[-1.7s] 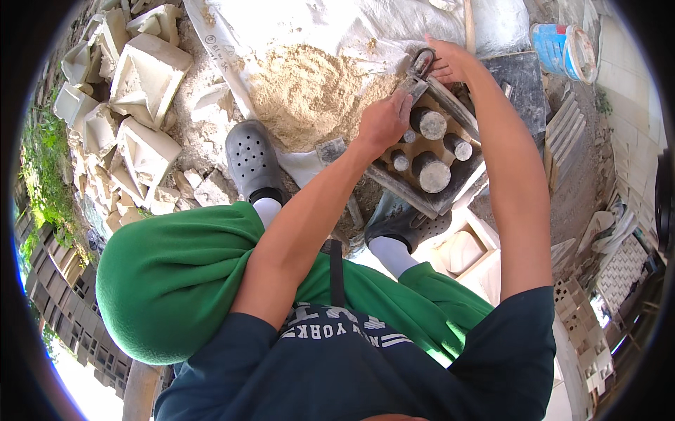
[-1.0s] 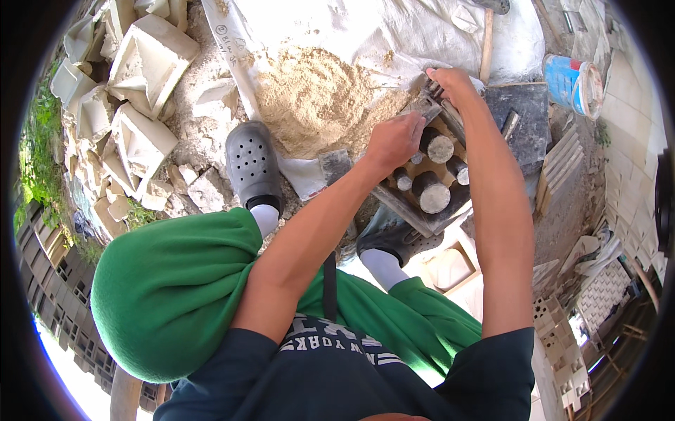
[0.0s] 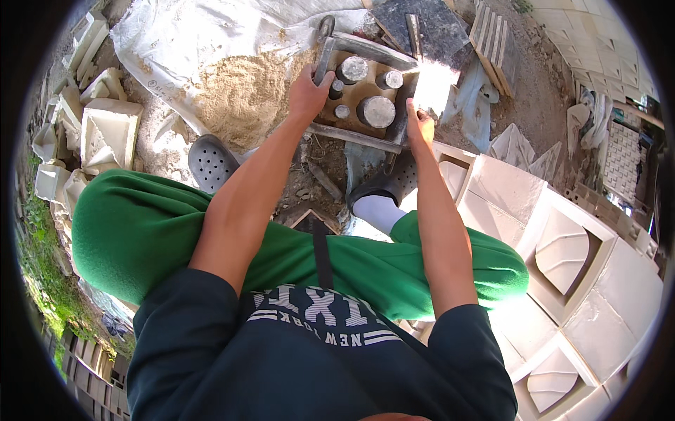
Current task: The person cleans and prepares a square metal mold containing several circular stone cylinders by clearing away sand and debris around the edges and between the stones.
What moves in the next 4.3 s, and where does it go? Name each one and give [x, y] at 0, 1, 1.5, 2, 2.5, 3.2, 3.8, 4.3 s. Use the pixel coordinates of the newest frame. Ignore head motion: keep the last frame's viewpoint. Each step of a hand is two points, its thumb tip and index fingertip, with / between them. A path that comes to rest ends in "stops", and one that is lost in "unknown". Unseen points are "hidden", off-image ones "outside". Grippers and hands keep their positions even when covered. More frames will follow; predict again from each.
square metal mold with cylinders: [364, 93] [358, 92] [359, 91] [356, 93] [356, 91] [343, 83] [359, 88] [355, 84]
left hand: [334, 74]/[319, 73] [320, 66]/[313, 70] [315, 62]/[313, 68] [301, 56]/[322, 74] [313, 60]/[334, 72] [294, 60]/[291, 74] [372, 135]/[392, 105] [379, 146]/[399, 127]
right hand: [408, 101]/[414, 110] [401, 95]/[406, 103] [399, 91]/[414, 101] [413, 108]/[399, 110] [399, 96]/[392, 100] [404, 127]/[389, 128] [368, 142]/[371, 144] [360, 138]/[360, 150]

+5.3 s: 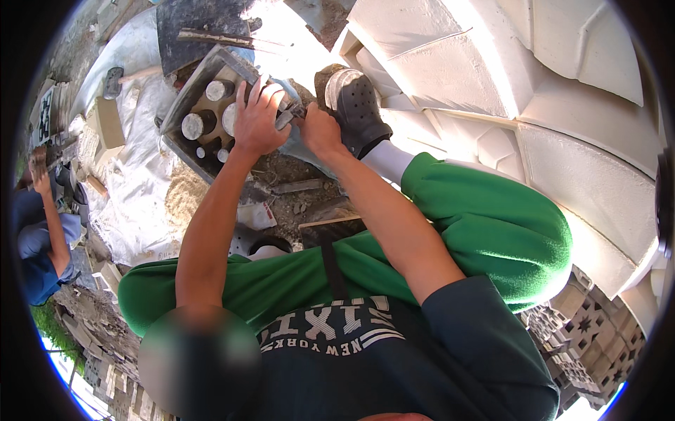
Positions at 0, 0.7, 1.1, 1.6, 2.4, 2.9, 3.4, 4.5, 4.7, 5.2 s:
left hand: [286, 121]/[282, 92] [285, 120]/[278, 94] [284, 121]/[272, 91] [287, 125]/[278, 89] [289, 128]/[272, 89] [294, 127]/[275, 86] [287, 124]/[272, 87] [283, 123]/[268, 87] [284, 125]/[270, 87] [286, 118]/[272, 91]
right hand: [293, 123]/[307, 117] [305, 122]/[309, 120] [299, 112]/[295, 121] [304, 123]/[310, 120] [308, 124]/[311, 119] [310, 122]/[313, 124] [309, 125]/[312, 109] [300, 112]/[302, 116] [301, 115]/[304, 117] [301, 121]/[308, 120]

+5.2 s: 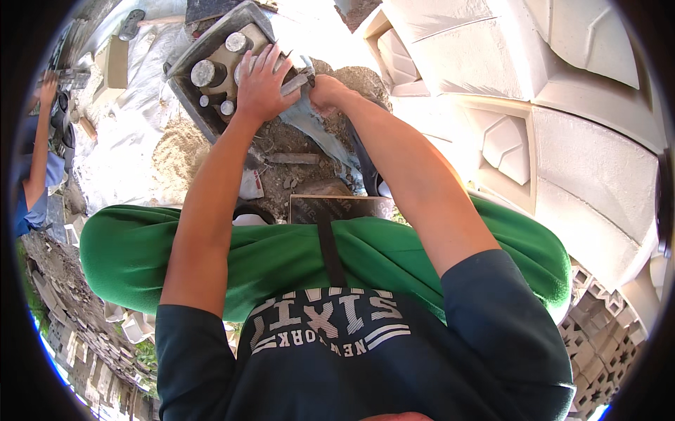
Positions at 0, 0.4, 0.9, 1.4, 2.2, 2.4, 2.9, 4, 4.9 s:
right hand: [307, 95]/[313, 96] [328, 58]/[326, 53] [303, 69]/[297, 61] [326, 68]/[320, 55] [317, 86]/[320, 69] [320, 81]/[324, 63] [325, 71]/[321, 56] [317, 78]/[319, 65] [306, 80]/[304, 63]

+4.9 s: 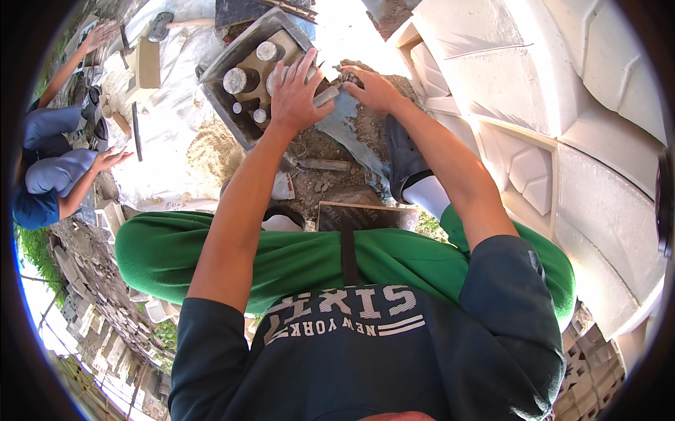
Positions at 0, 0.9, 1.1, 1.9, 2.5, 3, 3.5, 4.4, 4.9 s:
left hand: [330, 99]/[320, 75] [335, 98]/[327, 72] [330, 98]/[321, 73] [336, 98]/[331, 69] [339, 105]/[341, 72] [329, 104]/[332, 71] [337, 103]/[338, 70] stops
right hand: [346, 86]/[345, 68] [354, 86]/[352, 71] [349, 95]/[347, 76] [340, 101]/[345, 108] [342, 107]/[344, 111] [326, 107]/[339, 107] [338, 112]/[336, 116] [348, 106]/[342, 117] [358, 106]/[341, 112]

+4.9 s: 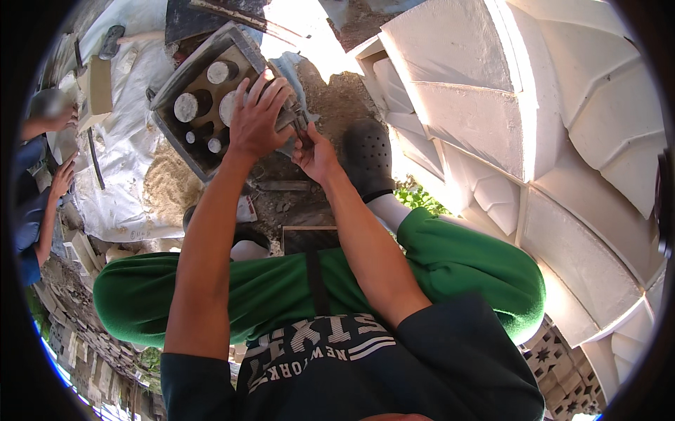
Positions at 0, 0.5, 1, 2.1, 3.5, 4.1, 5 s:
right hand: [311, 122]/[293, 130] [282, 130]/[303, 123] [286, 125]/[298, 125] [284, 127]/[286, 129] [286, 121]/[295, 121] [279, 123]/[292, 127] [286, 126]/[289, 132]

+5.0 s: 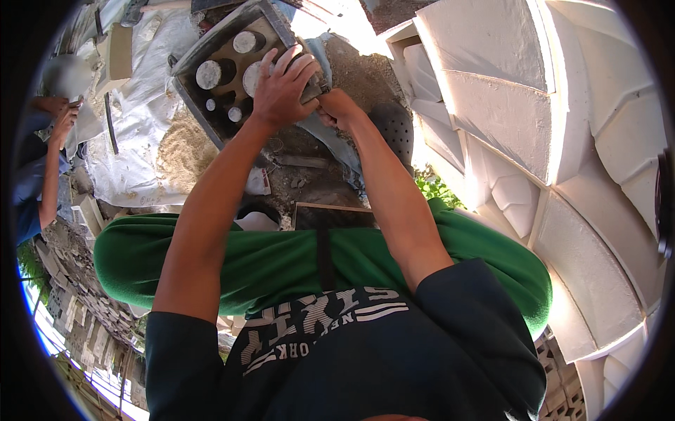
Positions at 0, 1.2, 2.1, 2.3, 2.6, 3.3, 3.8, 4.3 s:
square metal mold with cylinders: [244, 73] [249, 72] [249, 78] [246, 84] [252, 83] stops
left hand: [312, 97]/[316, 66] [293, 106]/[266, 66] [204, 86]/[203, 96] [199, 95]/[199, 104] [178, 99]/[205, 88] [170, 87]/[206, 65] [172, 81]/[202, 64] [173, 89]/[203, 81]
right hand: [311, 101]/[314, 108] [323, 94]/[330, 97] [291, 34]/[296, 34] [284, 38]/[289, 36] [286, 47]/[301, 39] [297, 58]/[303, 50] [295, 53]/[296, 43] [285, 53]/[291, 41]

